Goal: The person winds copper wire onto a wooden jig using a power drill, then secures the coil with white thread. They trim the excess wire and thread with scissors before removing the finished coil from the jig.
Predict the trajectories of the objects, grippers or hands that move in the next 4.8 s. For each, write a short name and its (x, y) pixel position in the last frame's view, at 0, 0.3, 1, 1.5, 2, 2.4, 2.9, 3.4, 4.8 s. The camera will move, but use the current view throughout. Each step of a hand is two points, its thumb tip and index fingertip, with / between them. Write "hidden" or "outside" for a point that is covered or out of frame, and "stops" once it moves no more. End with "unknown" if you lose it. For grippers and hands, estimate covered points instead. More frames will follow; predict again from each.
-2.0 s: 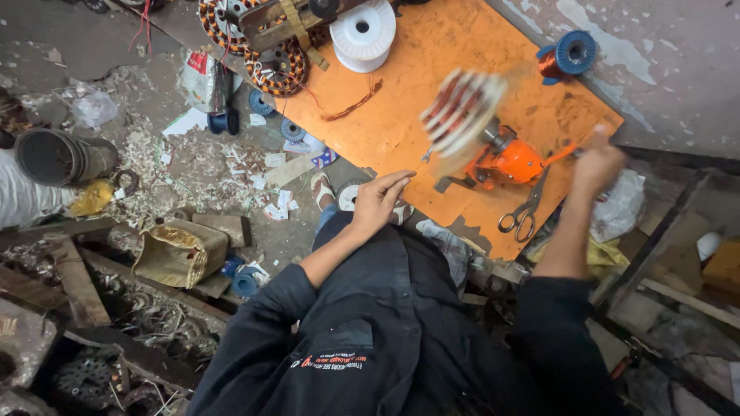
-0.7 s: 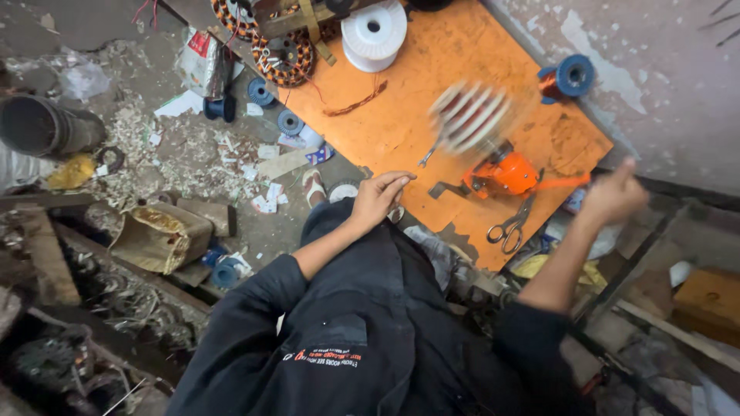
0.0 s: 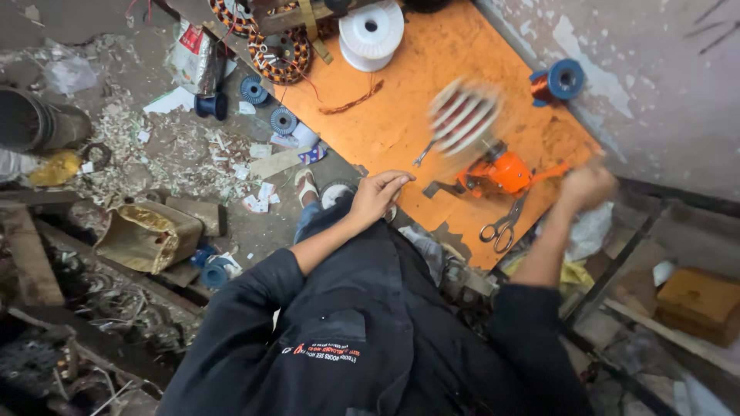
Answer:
orange winder crank handle: (553, 172) (492, 219) (495, 219) (517, 195) (558, 184) (495, 215) (538, 171) (540, 207) (509, 206)
large metal scissors: (505, 225) (505, 225) (505, 225) (505, 225) (505, 225) (505, 225) (505, 225) (505, 225) (492, 232)
thin copper wire strand: (415, 178) (411, 178) (408, 178) (407, 180) (413, 181) (410, 178) (408, 182) (408, 182) (415, 142)
left hand: (403, 178)/(410, 181) (402, 179)/(409, 182) (401, 179)/(407, 183) (397, 179)/(405, 184) (403, 178)/(410, 184) (402, 181)/(408, 188) (399, 181)/(406, 189) (400, 180)/(407, 189) (406, 152)/(413, 141)
right hand: (596, 154)/(581, 178) (507, 217)/(500, 234) (515, 218)/(504, 236) (515, 181)/(521, 187) (616, 160)/(593, 184) (507, 215)/(502, 234) (563, 158)/(560, 170) (597, 196)/(575, 217) (494, 230)/(512, 226)

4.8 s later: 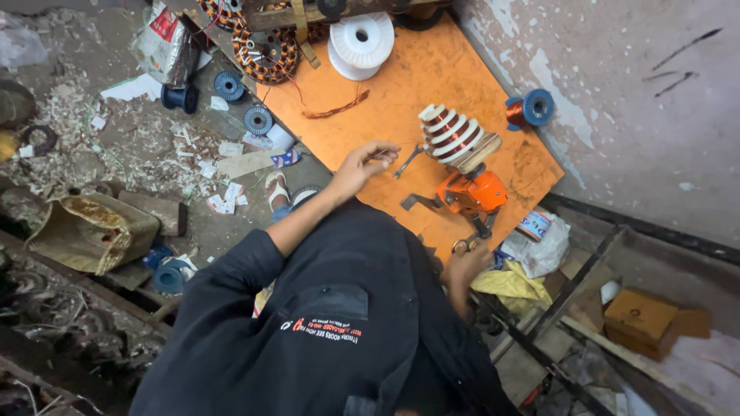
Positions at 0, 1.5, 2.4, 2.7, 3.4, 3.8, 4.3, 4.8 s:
large metal scissors: (468, 244) (438, 235) (437, 201) (445, 209) (462, 226) stops
thin copper wire strand: (399, 150) (394, 142) (427, 214) (437, 162) (464, 152) (466, 154) (462, 151) (464, 142)
left hand: (389, 160)/(396, 150) (389, 151)/(390, 142) (419, 209)/(424, 203) (427, 169)/(427, 153) (452, 154)/(446, 142) (450, 154)/(449, 138) (451, 152)/(451, 134) (447, 141)/(457, 119)
right hand: (467, 242)/(484, 239) (440, 274)/(443, 240) (421, 215)/(423, 201) (451, 187)/(450, 174) (479, 162)/(485, 157) (475, 161)/(482, 156) (465, 154)/(471, 150) (470, 151)/(481, 139)

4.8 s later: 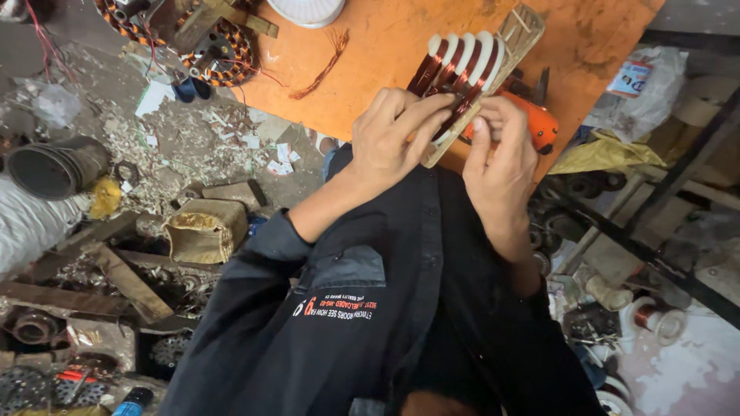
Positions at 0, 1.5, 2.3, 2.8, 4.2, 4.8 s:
stepped white and wooden coil jig: (465, 73) (460, 82) (460, 81) (461, 81) (451, 65) (440, 75)
thin copper wire strand: (468, 113) (458, 151) hidden hidden hidden hidden
left hand: (446, 119)/(448, 94) (453, 163)/(440, 156) (439, 174)/(435, 166) (433, 169)/(425, 164) (450, 125)/(473, 103) (437, 134)/(468, 105)
right hand: (480, 116)/(490, 98) (470, 154)/(474, 148) (508, 86)/(499, 80) (495, 90)/(481, 82) (478, 107)/(464, 98) (480, 105)/(472, 100)

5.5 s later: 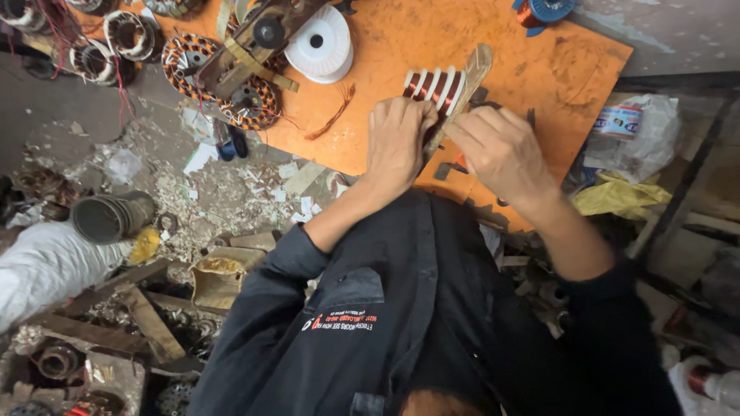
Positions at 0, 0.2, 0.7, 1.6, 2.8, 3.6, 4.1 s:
stepped white and wooden coil jig: (439, 97) (439, 95) (436, 102) (439, 96) (438, 104) (432, 106) (429, 110)
large metal scissors: (522, 187) (522, 187) (522, 187) (522, 187) (498, 201) (495, 199) (498, 194)
thin copper wire strand: hidden hidden (443, 131) hidden (434, 143) (423, 112) (417, 94)
left hand: (428, 123)/(430, 111) (435, 132)/(443, 115) (411, 150)/(435, 140) (430, 146)/(435, 118) (424, 143)/(435, 156) (376, 131)/(372, 120) (415, 103)/(420, 94)
right hand: (460, 138)/(450, 124) (438, 140)/(439, 133) (453, 140)/(452, 126) (502, 209)/(509, 197) (497, 244)/(499, 196) (494, 238)/(492, 189) (495, 238)/(496, 194)

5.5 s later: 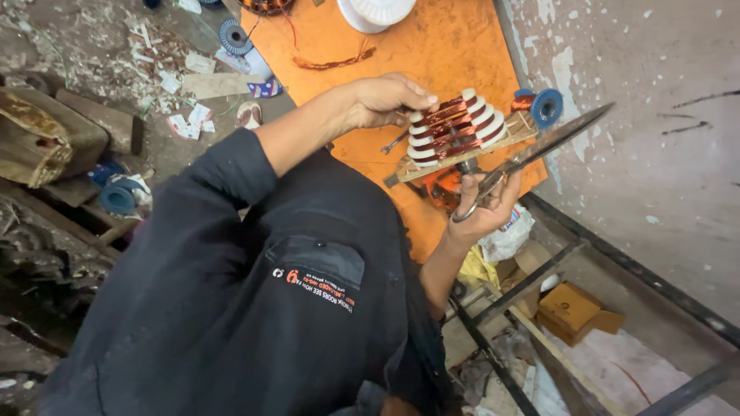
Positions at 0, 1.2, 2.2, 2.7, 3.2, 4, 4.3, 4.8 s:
large metal scissors: (517, 162) (515, 156) (501, 154) (508, 150) (433, 151) (385, 218) (336, 183) (401, 240)
thin copper wire strand: (432, 109) hidden (451, 65) (452, 57) (385, 108) (321, 156) (312, 156) (327, 174)
left hand: (434, 102)/(434, 110) outside outside outside outside (313, 159)/(317, 156) (311, 156)/(314, 154) (327, 174)/(329, 173)
right hand: (468, 175)/(515, 162) (466, 172)/(515, 155) (457, 171)/(504, 152) (465, 168)/(508, 149) (409, 174)/(454, 150) (375, 249)/(388, 209) (332, 221)/(348, 178) (385, 260)/(409, 236)

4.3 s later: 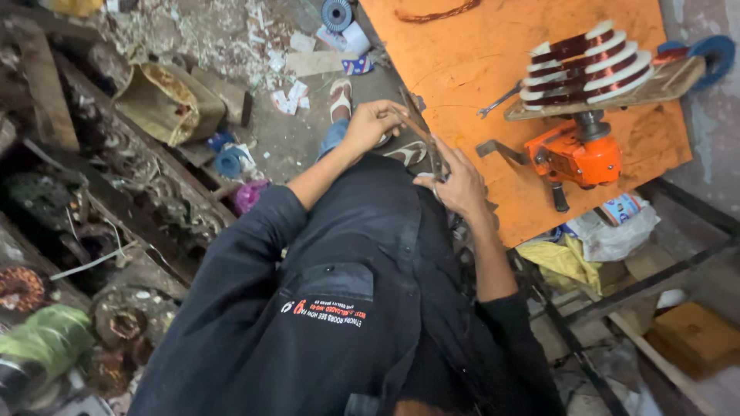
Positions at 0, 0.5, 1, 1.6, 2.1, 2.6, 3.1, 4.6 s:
large metal scissors: (428, 143) (491, 212) (530, 215) stops
thin copper wire strand: (405, 117) (418, 137) (515, 149) (497, 168) (497, 175) (596, 157) (627, 94) (590, 31)
left hand: (404, 116)/(407, 114) (418, 137)/(420, 136) (526, 131)/(525, 128) (494, 152)/(496, 157) (513, 180)/(500, 174) (701, 137)/(696, 149) (710, 49)/(705, 62) outside
right hand: (420, 183)/(441, 138) (471, 232)/(501, 209) (511, 173)/(510, 168) (494, 169)/(492, 163) (484, 171)/(480, 171) (486, 157)/(523, 183) (479, 107)/(536, 131) (462, 100)/(515, 100)

